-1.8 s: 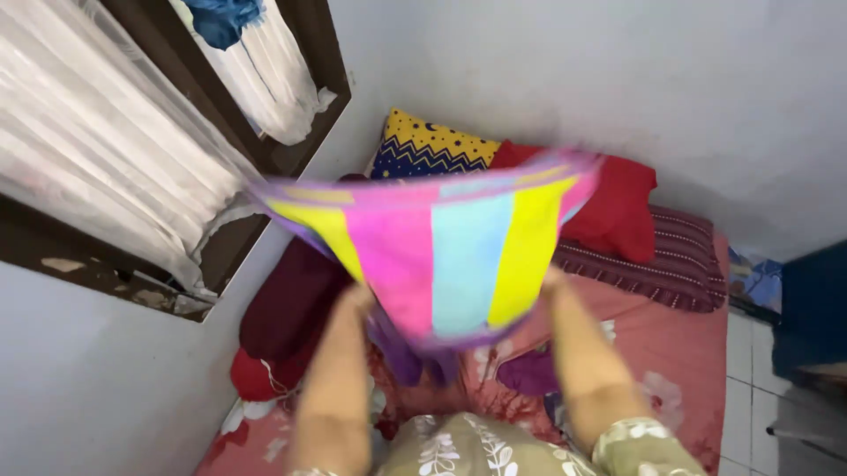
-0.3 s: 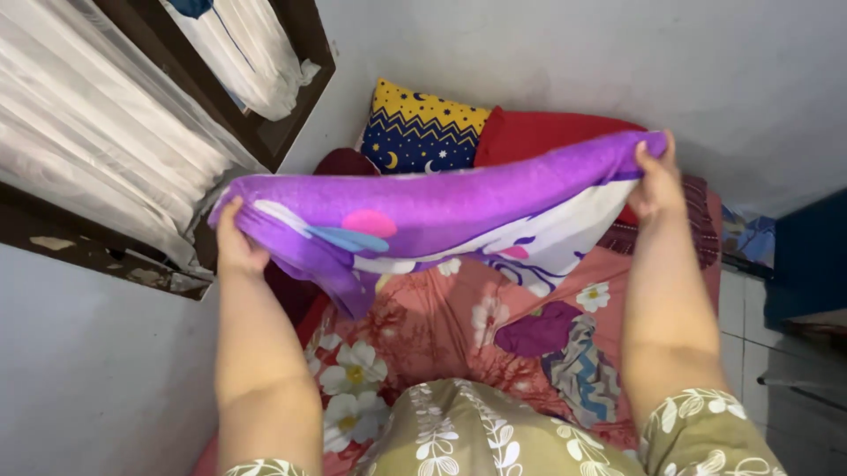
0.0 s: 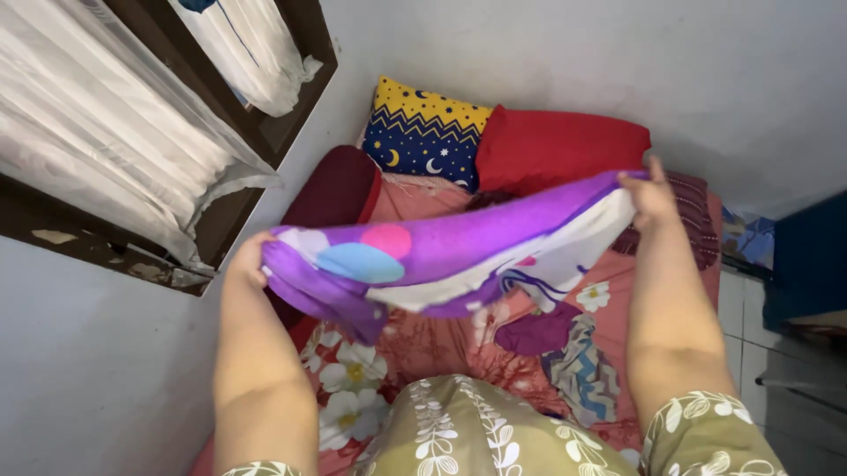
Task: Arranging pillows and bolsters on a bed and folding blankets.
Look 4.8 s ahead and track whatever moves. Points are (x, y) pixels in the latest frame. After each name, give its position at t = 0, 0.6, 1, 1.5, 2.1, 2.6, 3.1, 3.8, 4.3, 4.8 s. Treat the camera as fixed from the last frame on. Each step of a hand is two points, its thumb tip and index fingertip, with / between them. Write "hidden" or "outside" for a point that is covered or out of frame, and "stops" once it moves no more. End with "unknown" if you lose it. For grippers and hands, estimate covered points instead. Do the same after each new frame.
purple blanket with colorful stripes: (450, 258) (460, 248) (457, 231) (459, 257) (438, 205) (428, 237) (420, 222) (430, 238) (509, 233) (679, 230)
left hand: (283, 233)/(290, 232) (266, 226)/(251, 226) (243, 207)/(235, 197) (279, 255)/(258, 245) (458, 198)/(425, 142) (401, 207)/(356, 154) (345, 218)/(306, 181) (353, 216)/(323, 182) (432, 210)/(411, 175) (599, 191)/(586, 150)
right hand: (611, 180)/(640, 155) (647, 169)/(650, 157) (658, 170)/(661, 152) (644, 185)/(663, 171) (453, 149)/(454, 156) (502, 233)/(485, 196) (510, 191)/(516, 175) (524, 216)/(525, 195) (607, 238)/(613, 226) (791, 244)/(803, 235)

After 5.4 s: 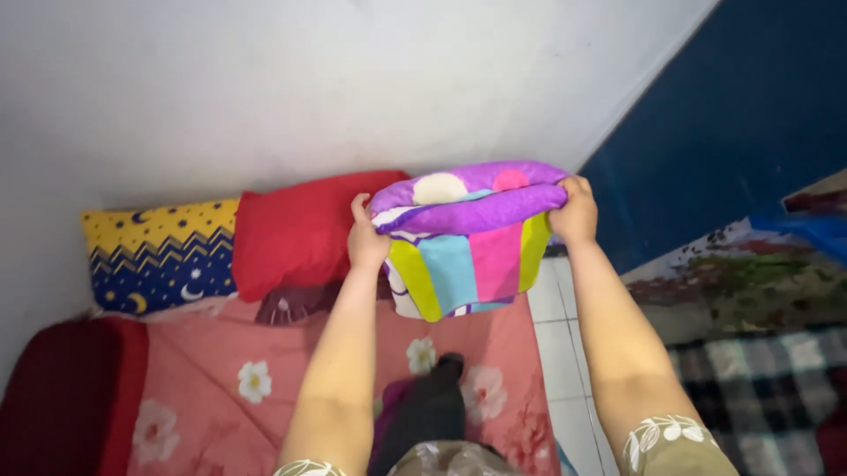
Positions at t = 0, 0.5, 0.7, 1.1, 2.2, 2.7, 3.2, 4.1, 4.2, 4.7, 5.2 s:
purple blanket with colorful stripes: (466, 238) (473, 205) (489, 314) stops
zigzag blanket with magenta backing: (393, 403) (393, 403) (393, 403) (393, 403) (393, 403) (393, 403) (393, 403) (393, 403) (393, 403) (399, 449) (413, 455)
left hand: (384, 227)/(366, 197) (392, 233)/(387, 210) (386, 275)/(380, 253) (444, 272)/(436, 259) (471, 203)/(461, 193) (454, 224)/(438, 212) (461, 255)/(459, 242) (383, 398)/(376, 387) (374, 448)/(365, 436) outside outside
right hand: (552, 197)/(555, 188) (549, 223)/(548, 213) (555, 277)/(539, 266) (565, 255)/(565, 241) (483, 208)/(492, 192) (466, 234)/(469, 216) (469, 234)/(470, 217) (477, 331)/(474, 310) (472, 363)/(467, 343) (426, 429)/(417, 408) (410, 414)/(405, 409)

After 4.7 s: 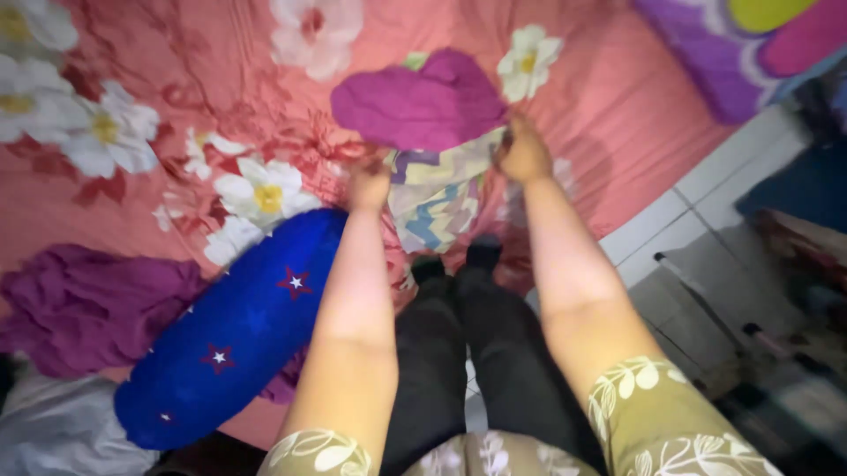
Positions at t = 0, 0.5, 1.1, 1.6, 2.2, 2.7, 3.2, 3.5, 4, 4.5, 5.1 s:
zigzag blanket with magenta backing: (430, 139) (441, 161) (582, 203) hidden outside (160, 327) (404, 371) outside hidden outside (412, 473)
left hand: (388, 158)/(376, 154) (404, 156)/(393, 134) (239, 226)/(202, 123) unknown
right hand: (493, 147)/(502, 113) (502, 110)/(498, 99) outside unknown

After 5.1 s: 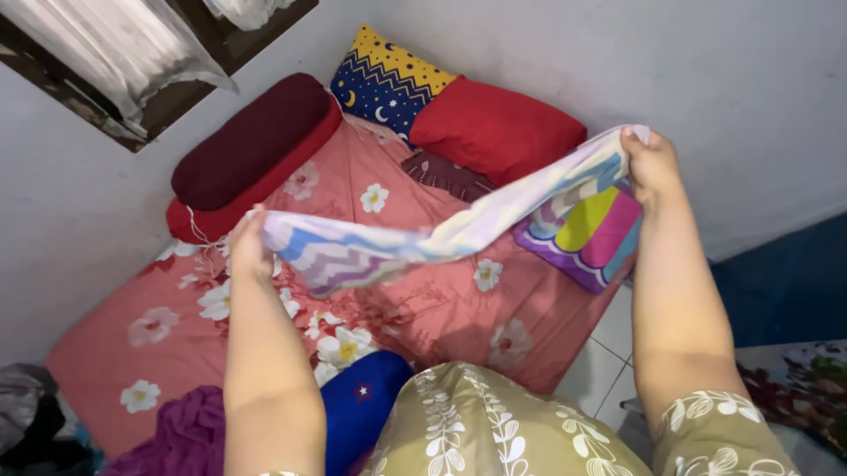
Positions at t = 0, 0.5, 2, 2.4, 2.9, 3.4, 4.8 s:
zigzag blanket with magenta backing: (450, 238) (448, 224) (463, 227) (525, 204) (593, 204) (640, 173) (583, 209)
left hand: (274, 211)/(278, 208) (228, 217)/(221, 219) (469, 137)/(479, 119) (559, 123)/(568, 102) (567, 133)/(573, 126) (646, 82)/(651, 74) (358, 235)/(350, 219)
right hand: (617, 133)/(611, 133) (680, 121)/(677, 120) (506, 235)/(515, 223) (584, 207)/(586, 194) (736, 159)/(728, 157) (813, 127)/(813, 118) (507, 203)/(508, 190)

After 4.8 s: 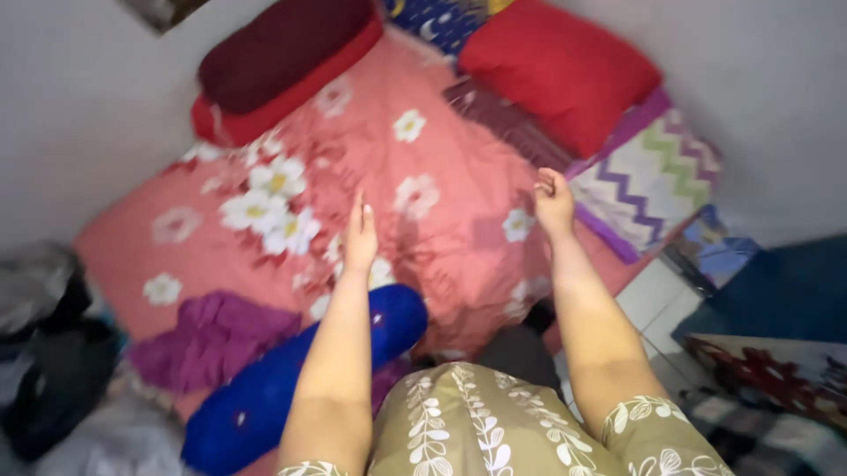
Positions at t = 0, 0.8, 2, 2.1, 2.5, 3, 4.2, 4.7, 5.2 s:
blue bolster with stars: (285, 383) (255, 351) (309, 273) (307, 248) (324, 158) (318, 81) (344, 23) (336, 49) (347, 96)
left hand: (367, 209)/(360, 189) (297, 302)/(286, 294) (285, 276)/(285, 276) (276, 253)/(276, 253) (267, 160)/(269, 151) (236, 96)/(234, 92) (237, 96)/(238, 99) (288, 117)/(255, 109) (301, 119)/(280, 100)
right hand: (536, 184)/(539, 169) (377, 257)/(378, 249) (375, 185)/(382, 186) (387, 164)/(392, 158) (403, 162)/(394, 162) (346, 88)/(331, 86) (348, 18)/(342, 12) (306, 12)/(293, 15) (344, 65)/(358, 53)

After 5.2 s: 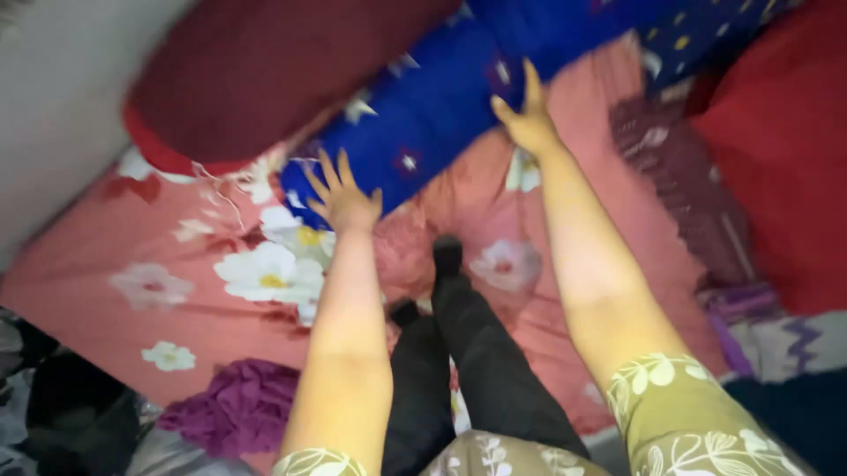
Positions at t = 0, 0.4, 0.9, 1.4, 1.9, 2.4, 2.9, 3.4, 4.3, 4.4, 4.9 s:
blue bolster with stars: (457, 99) (405, 129) (440, 140) (401, 163) (423, 146) stops
left hand: (379, 194)/(339, 152) (336, 145)/(304, 131) (329, 201)/(330, 200) (393, 149)/(377, 120) (366, 245)/(346, 217) (308, 475)/(291, 421) outside outside outside outside outside
right hand: (495, 99)/(531, 60) (500, 114)/(533, 80) (459, 168)/(503, 131) (526, 109)/(546, 96) (545, 210)/(563, 170) (604, 418)/(648, 383) outside outside outside outside outside

